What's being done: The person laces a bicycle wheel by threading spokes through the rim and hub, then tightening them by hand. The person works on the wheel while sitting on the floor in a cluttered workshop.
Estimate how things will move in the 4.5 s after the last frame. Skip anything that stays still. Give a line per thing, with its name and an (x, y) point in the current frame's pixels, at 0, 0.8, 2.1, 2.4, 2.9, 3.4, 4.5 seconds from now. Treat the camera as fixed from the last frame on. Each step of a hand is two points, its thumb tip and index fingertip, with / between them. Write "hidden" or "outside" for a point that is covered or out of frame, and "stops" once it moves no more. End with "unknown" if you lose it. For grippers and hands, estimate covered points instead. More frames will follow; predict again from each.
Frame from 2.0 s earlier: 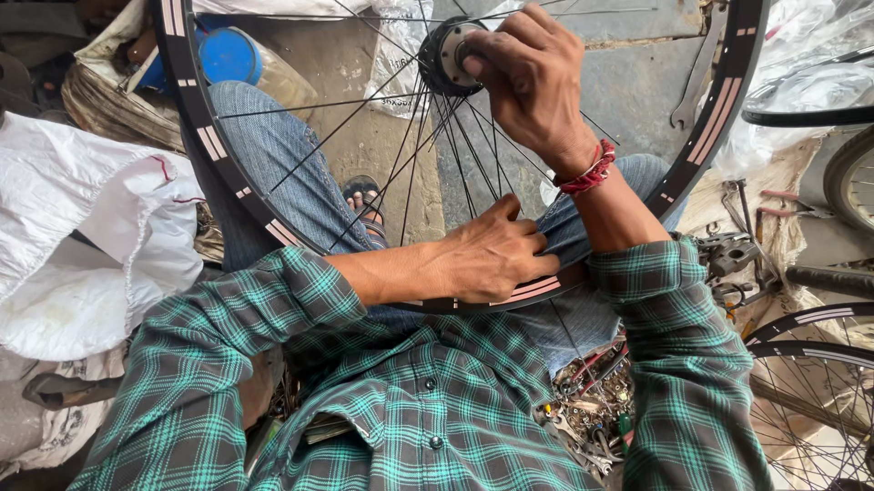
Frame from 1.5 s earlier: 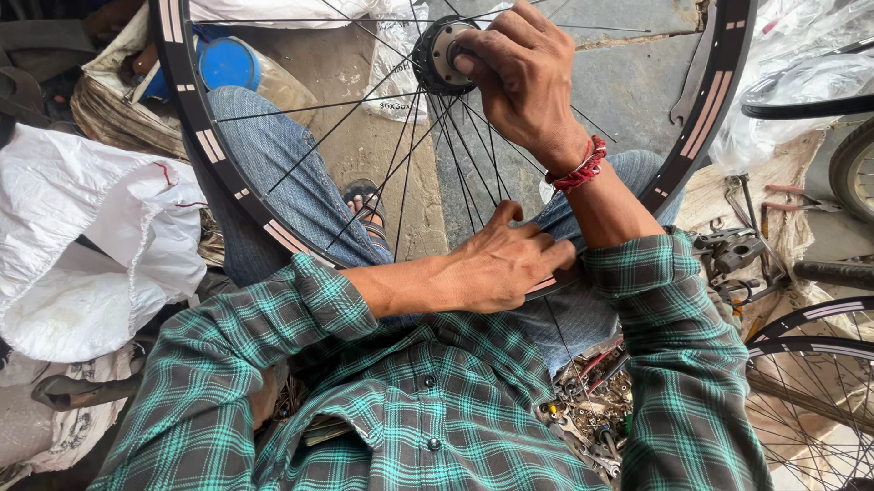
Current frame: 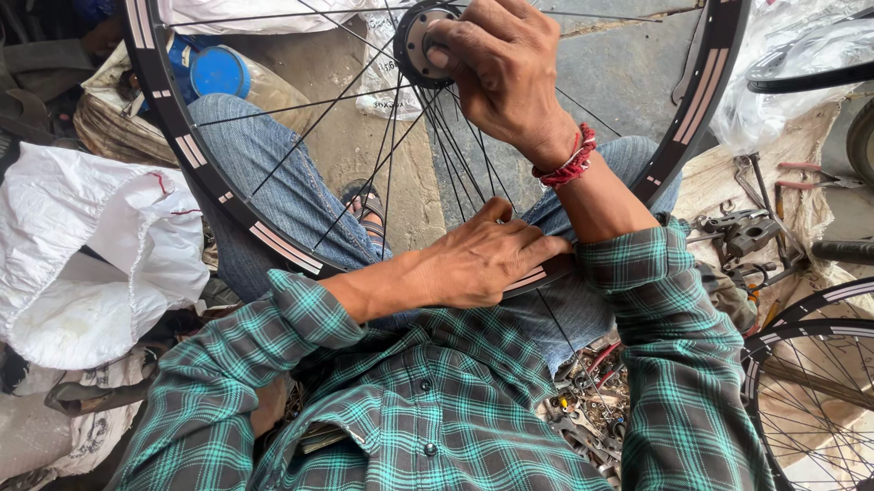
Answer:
left hand: (532, 270)/(559, 247) (530, 270)/(557, 251) (521, 260)/(547, 230) (511, 256)/(558, 250) (521, 262)/(547, 254) (529, 274)/(533, 261) (515, 260)/(523, 265)
right hand: (444, 49)/(440, 39) (448, 49)/(441, 40) (447, 48)/(442, 39) (448, 46)/(445, 41) (448, 59)/(443, 48) (599, 216)/(617, 214) (586, 382)/(587, 380)

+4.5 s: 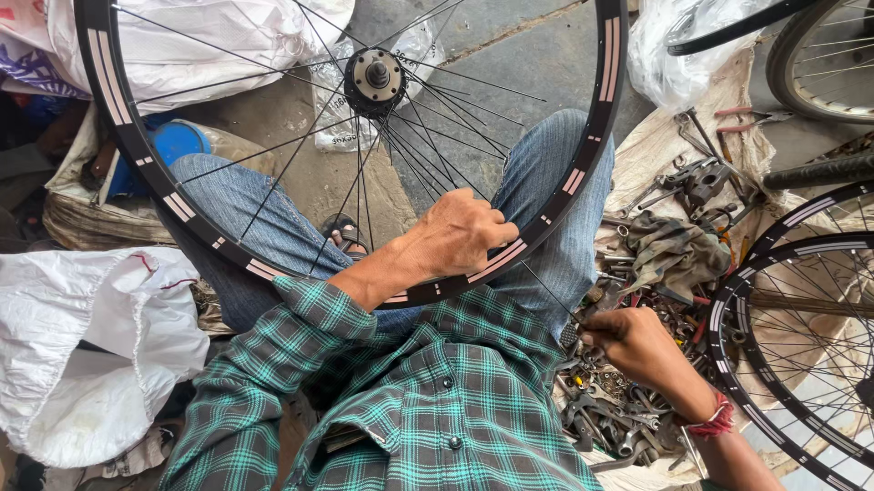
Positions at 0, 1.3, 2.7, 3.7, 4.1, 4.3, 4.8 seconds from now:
thin black spoke: (553, 293) (553, 282) (560, 280) (570, 277) hidden hidden hidden
left hand: (487, 238)/(495, 240) (485, 227)/(489, 233) (495, 226)/(491, 226) (485, 219)/(488, 222) (492, 220)/(493, 220) stops
right hand: (586, 336)/(587, 336) (610, 345)/(595, 356) (608, 331)/(597, 348) (621, 334)/(615, 334) (772, 316)/(750, 316) (737, 236)/(732, 236) (604, 188)/(600, 185)

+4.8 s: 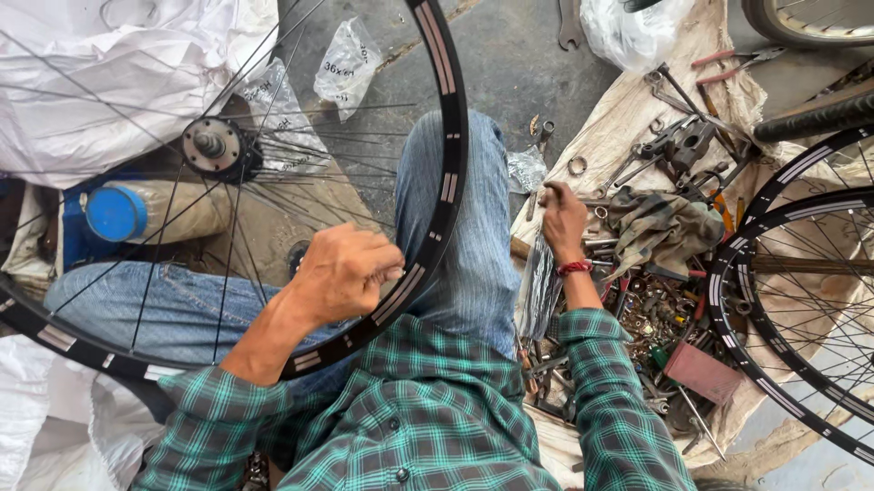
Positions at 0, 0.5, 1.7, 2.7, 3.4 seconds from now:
black bicycle wheel with pink stripes: (218, 147) (219, 144) (191, 167) stops
thin black spoke: hidden hidden (356, 351) (342, 379) (360, 333)
right hand: (549, 187)/(546, 183) (501, 159)/(510, 169) (521, 284)/(541, 270) (442, 294)/(468, 285) (394, 268)/(418, 260)

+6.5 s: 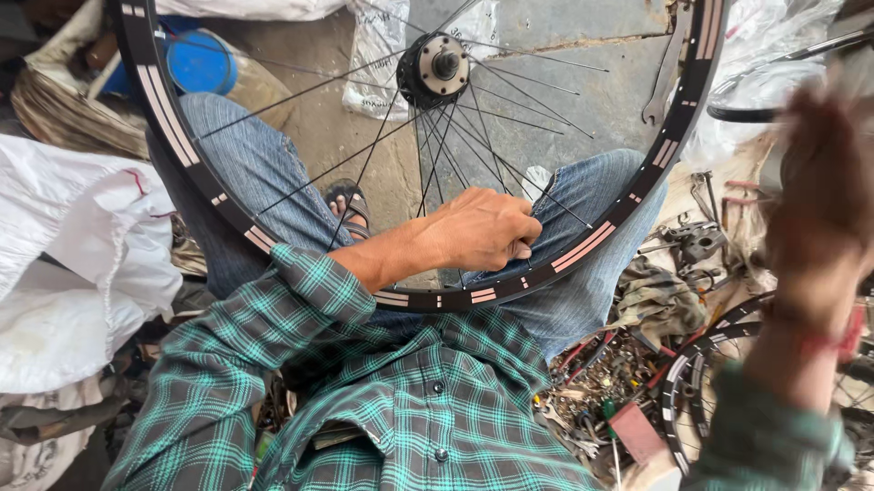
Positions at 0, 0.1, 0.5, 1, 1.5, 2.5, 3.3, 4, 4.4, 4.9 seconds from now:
small silver spoke nipple: hidden hidden (541, 297) hidden hidden (534, 272) hidden hidden hidden hidden
left hand: (527, 255)/(522, 244) (528, 259)/(525, 249) (530, 260)/(522, 250) (529, 260)/(522, 252) (530, 261)/(522, 253) (533, 261)/(524, 254) (528, 276)/(548, 262) (532, 274)/(545, 259) (524, 279)/(552, 262) (532, 268)/(560, 249)
right hand: (776, 175)/(773, 111) (732, 257)/(721, 214) (547, 366)/(550, 326) (535, 349)/(541, 313) (552, 339)/(555, 322) (546, 336)/(551, 326) (537, 297)/(541, 289) unknown

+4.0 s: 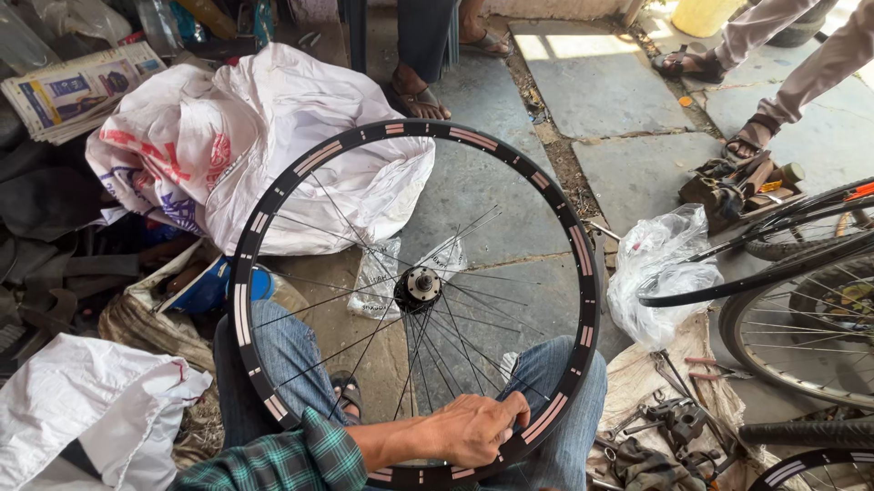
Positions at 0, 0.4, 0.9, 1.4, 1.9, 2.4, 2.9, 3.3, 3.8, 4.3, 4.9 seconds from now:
left hand: (506, 435)/(516, 421) (501, 441)/(522, 423) (505, 429)/(525, 409) (509, 424)/(527, 403) (505, 421)/(523, 398) (503, 422)/(516, 402) (502, 424)/(514, 406) (500, 421)/(513, 403) (497, 439)/(517, 413) (488, 435)/(513, 409) (491, 431)/(520, 402)

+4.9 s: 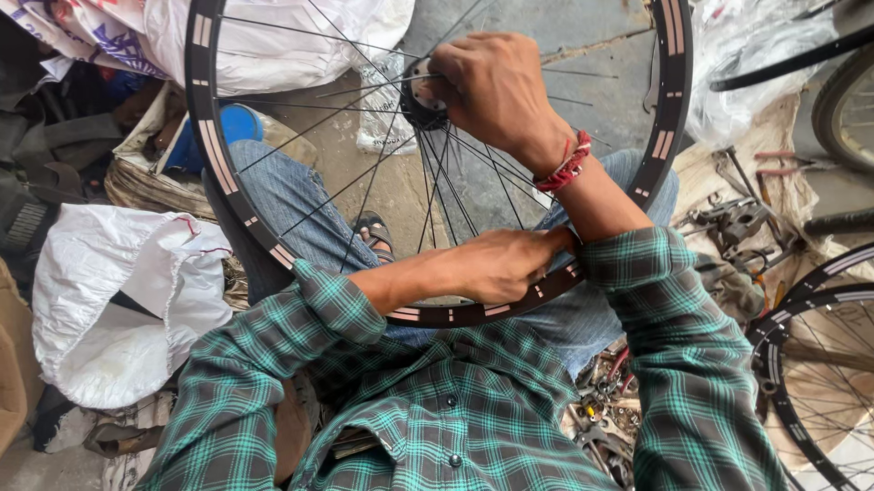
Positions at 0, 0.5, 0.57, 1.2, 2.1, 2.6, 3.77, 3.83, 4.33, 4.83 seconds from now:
black bicycle wheel with pink stripes: (430, 93) (430, 90) (431, 90) (433, 93) (430, 90) (431, 93) (422, 103) (422, 102) (424, 106) (414, 102)
left hand: (534, 274)/(571, 242) (534, 272)/(571, 232) (529, 270)/(571, 234) (535, 267)/(556, 236) (540, 269)/(562, 244) (546, 268)/(564, 240) (520, 259)/(528, 253) (524, 262)/(532, 254) (532, 278)/(541, 267) (543, 281)/(533, 264)
right hand: (425, 85)/(449, 77) (419, 87)/(451, 80) (420, 87)/(452, 80) (426, 89)/(450, 80) (425, 88)/(446, 81) (427, 90)/(448, 83) (423, 102)/(443, 93) (423, 103)/(443, 93) (418, 106)/(435, 84) outside

